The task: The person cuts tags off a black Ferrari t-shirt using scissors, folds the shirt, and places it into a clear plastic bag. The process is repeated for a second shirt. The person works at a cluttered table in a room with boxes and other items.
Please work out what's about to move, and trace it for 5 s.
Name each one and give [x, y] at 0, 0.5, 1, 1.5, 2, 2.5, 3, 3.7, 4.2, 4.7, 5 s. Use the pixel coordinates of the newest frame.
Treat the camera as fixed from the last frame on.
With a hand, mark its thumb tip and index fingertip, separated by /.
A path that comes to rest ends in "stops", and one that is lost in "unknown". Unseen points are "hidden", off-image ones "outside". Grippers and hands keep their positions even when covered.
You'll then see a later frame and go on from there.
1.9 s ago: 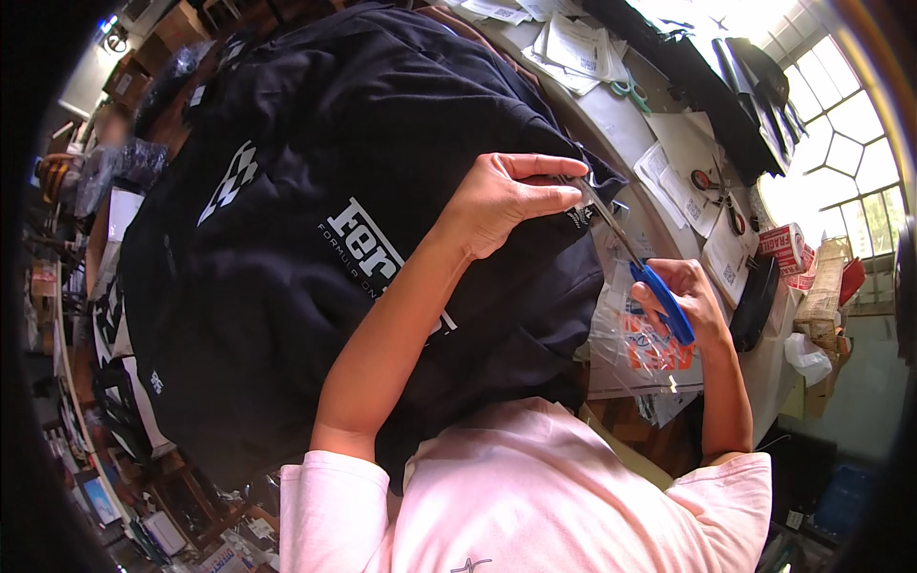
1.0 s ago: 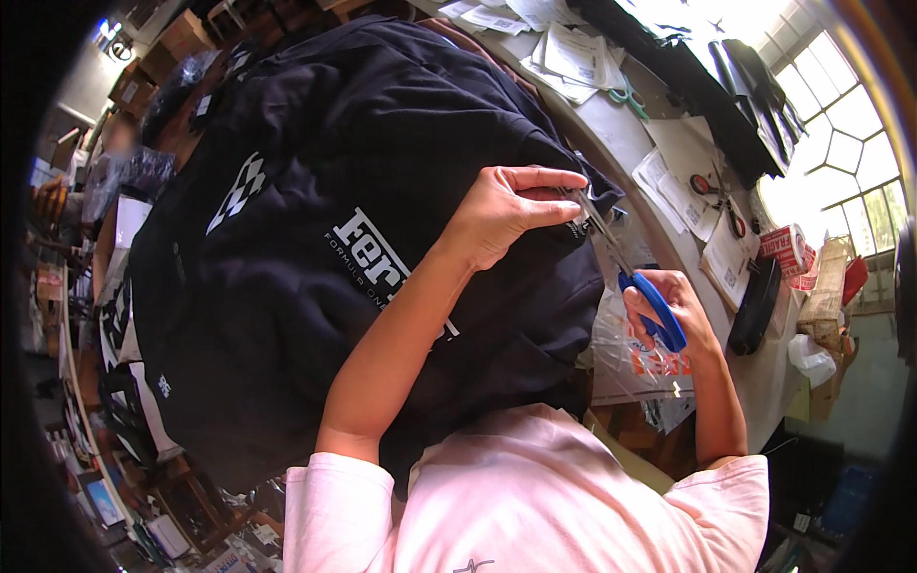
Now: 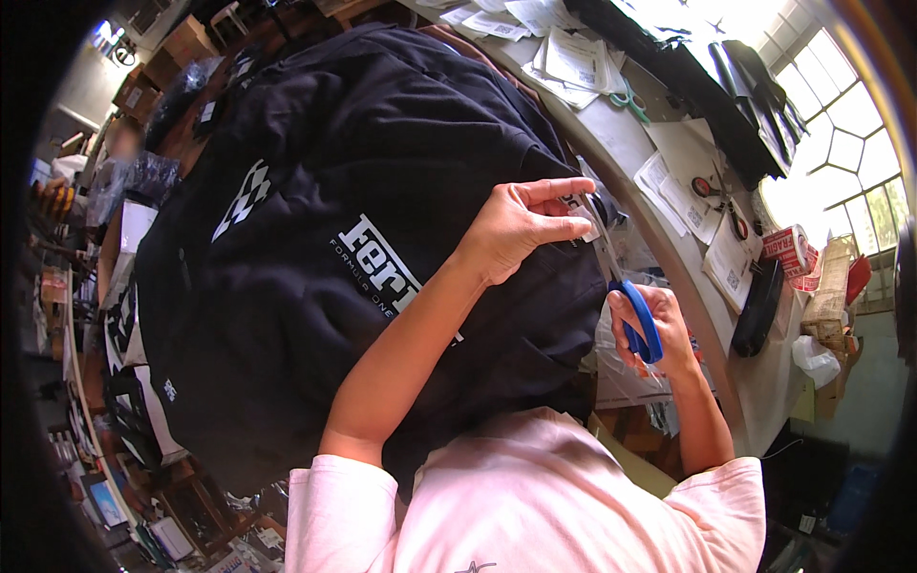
blue-handled scissors: [619, 281] [670, 313] [677, 305] [632, 304] [628, 281] [619, 270] [620, 271] [611, 274] stops
black Ferrari lettering t-shirt: [365, 291] [375, 299] [375, 299] [388, 294] [393, 291] [386, 295] stops
small white tag: [587, 231] [571, 241] hidden hidden hidden hidden hidden hidden hidden hidden hidden
left hand: [586, 226]/[590, 188] [568, 232]/[566, 224] [631, 304]/[638, 278] [556, 197]/[568, 193] [569, 193]/[566, 190] [566, 203]/[572, 194] [557, 219]/[568, 207] stops
right hand: [612, 297]/[618, 323] [663, 328]/[659, 354] [662, 319]/[662, 335] [637, 329]/[628, 348] [648, 279]/[626, 327] [641, 268]/[624, 318] [637, 283]/[628, 313] [627, 285]/[620, 315] [621, 281]/[615, 314] [628, 285]/[621, 315] [630, 285]/[617, 313]

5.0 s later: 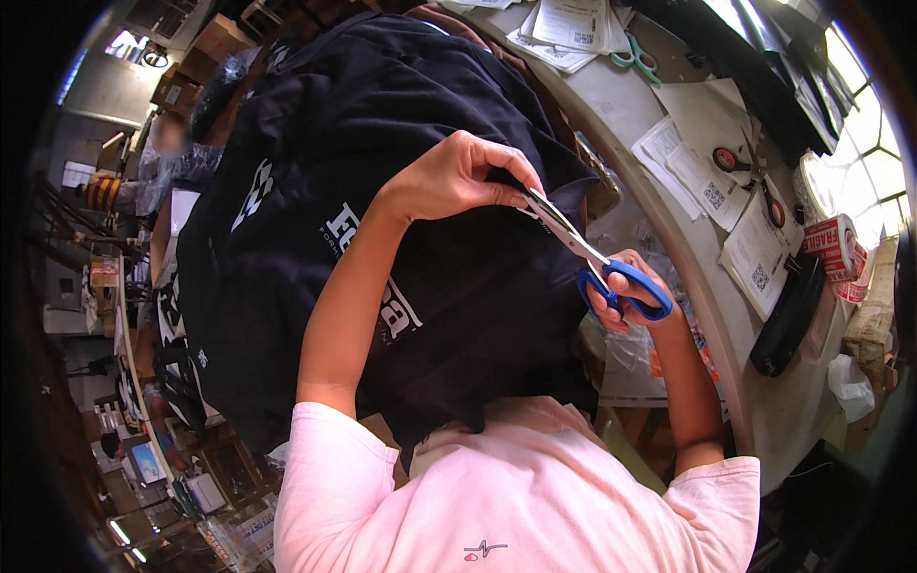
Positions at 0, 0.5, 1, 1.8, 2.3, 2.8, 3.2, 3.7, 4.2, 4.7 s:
blue-handled scissors: [599, 261] [597, 263] [599, 302] [605, 255] [611, 255] [614, 252] [616, 253] [614, 251] [727, 334] [799, 400]
black Ferrari lettering t-shirt: [372, 278] [371, 279] [375, 279] [375, 286] [369, 291] [365, 294] [365, 295] [364, 295] [362, 299] [362, 307]
left hand: [521, 208]/[539, 196] [524, 208]/[540, 195] [530, 201]/[556, 181] [543, 178]/[552, 135] [543, 179]/[551, 135] [541, 182]/[552, 138] [540, 188]/[552, 140] [537, 187]/[550, 140] [549, 212]/[573, 159] [586, 161]/[584, 143]
right hand: [617, 277]/[608, 307] [609, 277]/[608, 307] [610, 328]/[612, 342] [601, 291]/[629, 272] [606, 296]/[635, 277] [612, 293]/[643, 282] [619, 293]/[649, 266] [619, 287]/[646, 270] [713, 321]/[719, 311] [795, 395]/[791, 416]

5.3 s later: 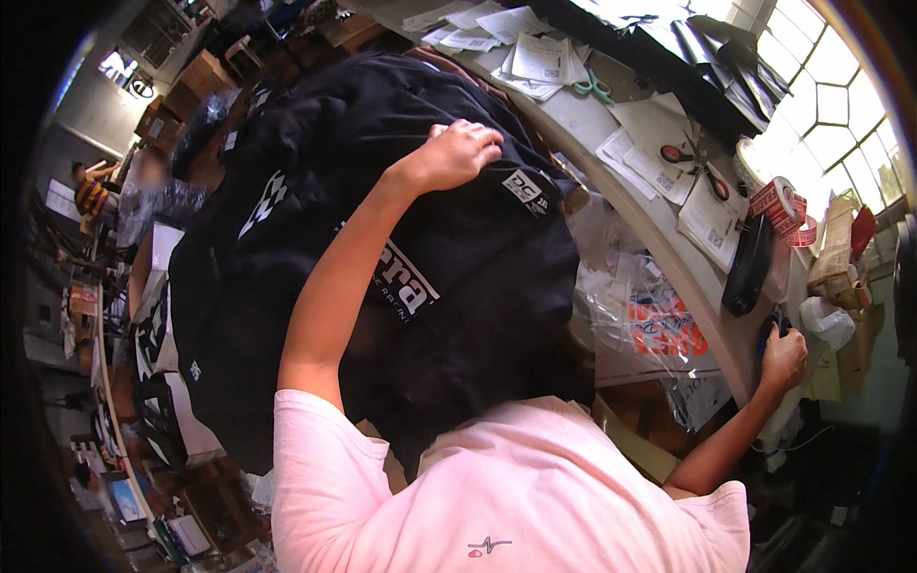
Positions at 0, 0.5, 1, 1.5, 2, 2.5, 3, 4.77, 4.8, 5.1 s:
black Ferrari lettering t-shirt: [380, 286] [357, 272] [339, 313] [323, 334] [321, 330] [334, 314] [298, 337] [110, 171] [104, 180] [200, 317]
left hand: [498, 155]/[501, 140] [494, 109]/[490, 88] [339, 213]/[316, 159] [205, 386]/[197, 387] [196, 353]/[189, 349] [177, 345]/[177, 346] [170, 419]/[176, 404] unknown
right hand: [776, 323]/[789, 330] [613, 145]/[627, 111] [577, 123]/[593, 88] [498, 114]/[517, 104] [508, 108]/[527, 97] [550, 182]/[528, 134] [499, 94]/[492, 104] unknown

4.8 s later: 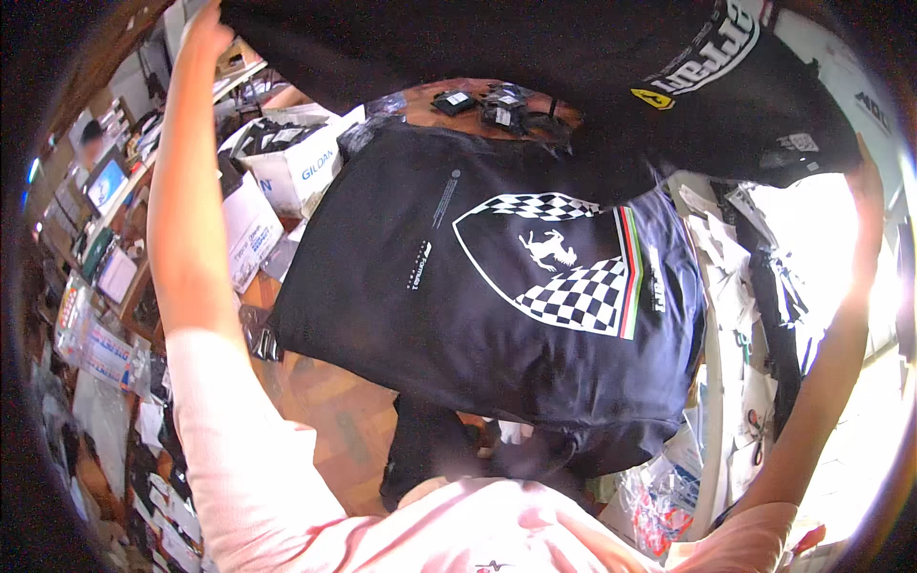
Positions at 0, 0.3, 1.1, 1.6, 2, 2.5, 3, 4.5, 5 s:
black Ferrari lettering t-shirt: [545, 43] [501, 223] [498, 338] [490, 342] [526, 348] [511, 343] [501, 337] [523, 328] [469, 340]
left hand: [220, 2]/[238, 1] [218, 204]/[227, 204] [467, 315]/[467, 266] [576, 241]/[563, 223] [559, 285]/[573, 277] [562, 308]/[558, 277] [493, 319]/[494, 284] [247, 251]/[259, 234] [253, 306]/[257, 294]
right hand: [845, 150]/[852, 127] [768, 333]/[766, 320] [587, 323]/[604, 283] [634, 262]/[648, 254] [684, 314]/[685, 306] [667, 300]/[670, 310] [666, 337]/[683, 331] [714, 331]/[714, 329] [679, 370]/[676, 365]

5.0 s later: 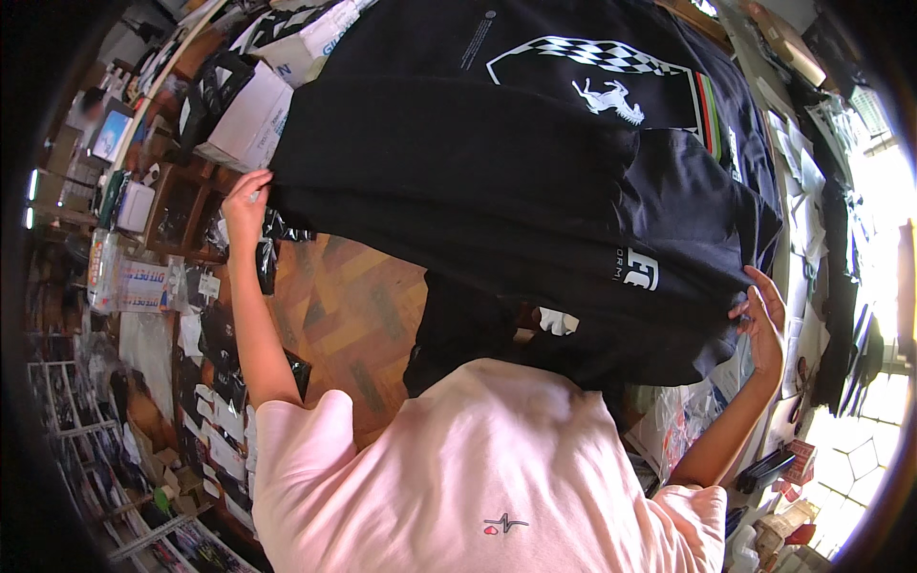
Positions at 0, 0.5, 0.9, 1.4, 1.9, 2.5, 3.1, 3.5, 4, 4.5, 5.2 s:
black Ferrari lettering t-shirt: [509, 201] [550, 200] [577, 207] [577, 206] [563, 211] [539, 198] [483, 187] [474, 189] [487, 184] [525, 185] [561, 202]
left hand: [264, 186]/[266, 173] [619, 187]/[578, 137] [629, 152]/[588, 96] [628, 166]/[599, 134] [563, 129]/[570, 98] [422, 72]/[423, 57] [279, 172]/[278, 185] [275, 177]/[273, 183] [269, 179]/[278, 192] [347, 136]/[346, 127] [441, 92]/[433, 76]
right hand: [749, 286]/[746, 278] [755, 252]/[755, 244] [744, 275]/[745, 267] [729, 250]/[745, 248] [767, 198]/[774, 220] [770, 197]/[780, 204] [641, 259]/[638, 242] [625, 224]/[643, 152] [357, 222]/[342, 147] [354, 61]/[344, 83] [542, 148]/[562, 144]

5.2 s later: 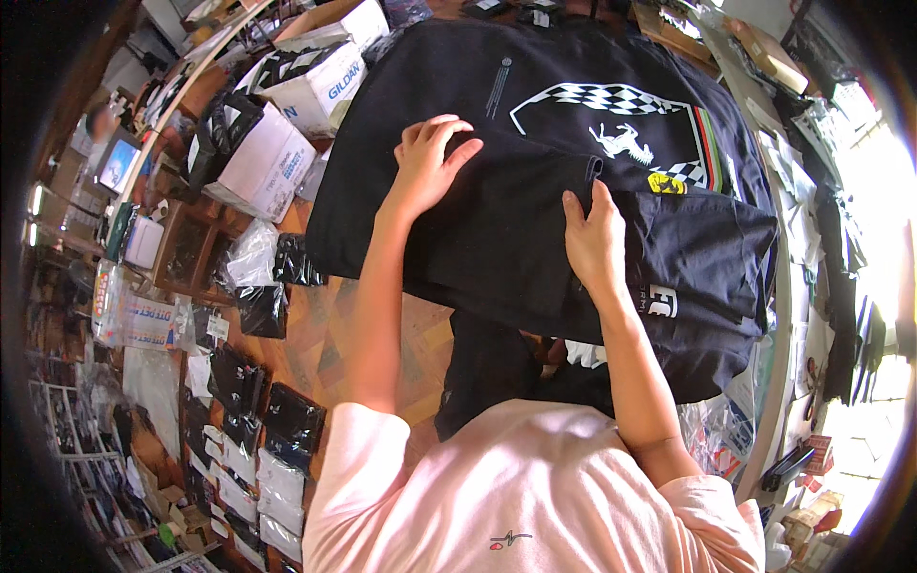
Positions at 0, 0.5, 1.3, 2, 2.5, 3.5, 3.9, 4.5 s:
black Ferrari lettering t-shirt: [587, 244] [591, 240] [585, 239] [616, 242] [713, 253] [679, 259] [680, 261] [778, 163]
left hand: [472, 141]/[463, 124] [470, 94]/[466, 125] [450, 120]/[427, 113] [470, 159]/[478, 142] [697, 228]/[692, 187] [649, 155]/[633, 156] [645, 191]/[619, 170] [675, 114]/[697, 104]
right hand: [569, 194]/[585, 189] [568, 191]/[596, 168] [558, 189]/[603, 146] [578, 180]/[588, 151] [774, 240]/[763, 237] [747, 221]/[755, 220] [736, 227]/[742, 209] [826, 249]/[837, 244]

